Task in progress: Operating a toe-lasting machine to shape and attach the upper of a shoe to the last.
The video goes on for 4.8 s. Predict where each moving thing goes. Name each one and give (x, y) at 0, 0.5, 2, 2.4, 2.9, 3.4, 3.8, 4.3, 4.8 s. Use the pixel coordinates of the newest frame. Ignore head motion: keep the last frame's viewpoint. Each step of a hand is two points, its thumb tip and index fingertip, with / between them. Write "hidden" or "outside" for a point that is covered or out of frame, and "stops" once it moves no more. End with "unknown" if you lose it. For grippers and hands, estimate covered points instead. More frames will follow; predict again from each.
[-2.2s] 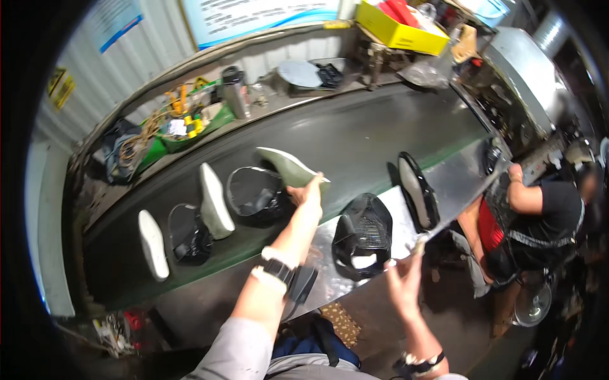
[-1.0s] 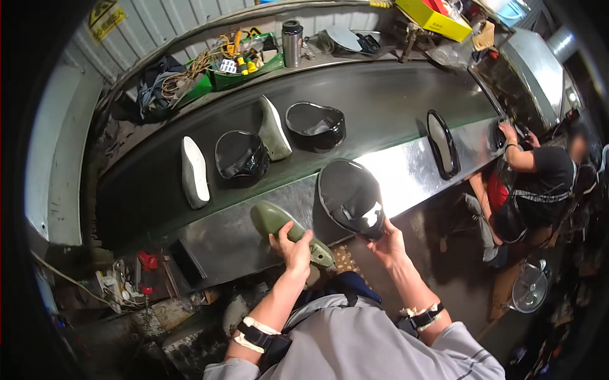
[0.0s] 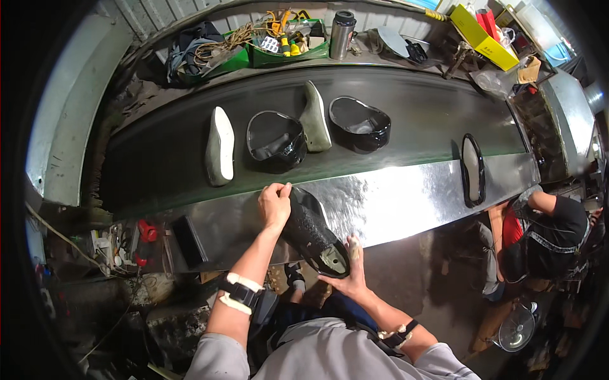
green shoe last with white insole: (322, 245) (320, 253) outside outside stops
glossy black shoe upper: (312, 231) (309, 241) outside outside stops
left hand: (289, 186)/(283, 190) (297, 208)/(283, 207) outside outside outside outside outside outside outside
right hand: (324, 274)/(345, 245) (331, 283)/(337, 250) outside outside/(158, 379) outside/(157, 377) outside outside outside/(165, 364) outside

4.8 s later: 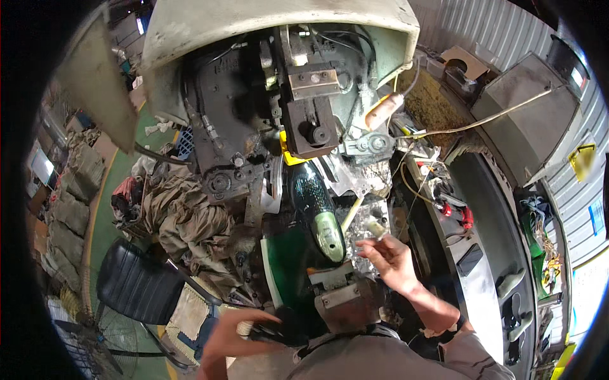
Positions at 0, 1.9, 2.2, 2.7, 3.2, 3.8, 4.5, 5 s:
green shoe last with white insole: (521, 326) (521, 326) (520, 329) (516, 349) (499, 355) (481, 363) (484, 359) (473, 331)
glossy black shoe upper: (514, 352) (504, 364) outside outside outside (490, 356) (488, 350) (480, 310)
black shoe on green last: (278, 330) outside outside outside outside outside outside hidden
left hand: (269, 339)/(273, 315) (508, 349)/(508, 345) (509, 345)/(517, 325) (506, 348)/(513, 343) (479, 372)/(476, 376) (495, 336)/(493, 332) (496, 334)/(493, 328) (487, 274)/(478, 269)
right hand: (366, 250)/(364, 238) (504, 377)/outside outside outside outside (461, 369)/(477, 370) (467, 369)/(481, 365) (485, 307)/(481, 299)

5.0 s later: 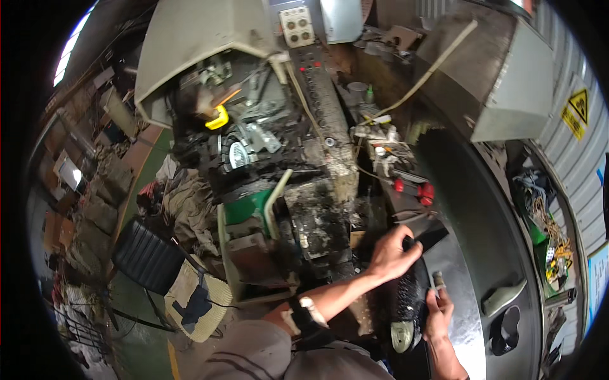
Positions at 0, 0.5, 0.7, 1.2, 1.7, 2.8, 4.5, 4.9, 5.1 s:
glossy black shoe upper: hidden hidden hidden hidden hidden hidden hidden (233, 265) (173, 238)
green shoe last with white insole: (404, 318) (232, 224) (222, 205) (231, 182) (239, 187) stops
glossy black shoe upper: (407, 290) (236, 201) (228, 181) (239, 167) (244, 170) stops
left hand: (419, 245)/(408, 239) (217, 170)/(224, 164) (209, 163)/(220, 160) (224, 170)/(236, 173) (233, 181)/(240, 185) (233, 183)/(246, 185) (284, 258)/(287, 249) (235, 268)/(233, 252) (168, 235)/(169, 226)
right hand: (429, 292)/(430, 283) (266, 201)/(278, 203) (254, 183)/(261, 179) (264, 168)/(267, 168) (265, 170)/(271, 171) (264, 174)/(264, 176) (319, 202)/(319, 205) (303, 195)/(302, 196) (232, 242)/(232, 214)

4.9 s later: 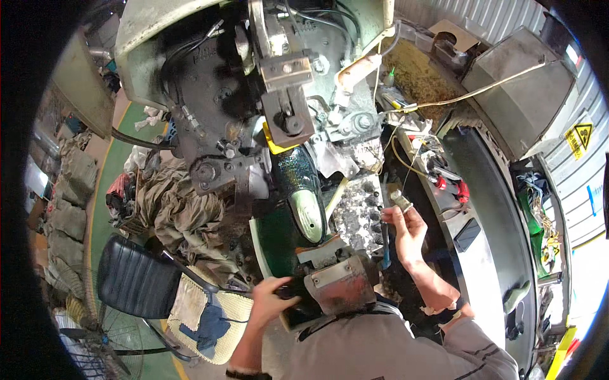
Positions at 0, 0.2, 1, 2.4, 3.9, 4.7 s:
green shoe last with white insole: hidden (270, 317) (531, 332) (530, 360) stops
glossy black shoe upper: (297, 299) (225, 302) (504, 318) (526, 363) stops
green shoe last with white insole: (517, 295) (517, 295) (517, 295) (514, 302) (496, 323) (479, 331)
glossy black shoe upper: (515, 322) (515, 322) (515, 322) (482, 350) (486, 330) (470, 324)
left hand: (291, 297)/(282, 278) (203, 291)/(194, 271) (422, 242)/(423, 242) (499, 317)/(505, 295) (504, 304)/(498, 310) (486, 314)/(487, 300)
right hand: (396, 211)/(389, 210) (348, 294)/(343, 257) (459, 317)/(480, 287) (471, 371)/(470, 363) (473, 351)/(481, 349) (454, 339)/(473, 339)

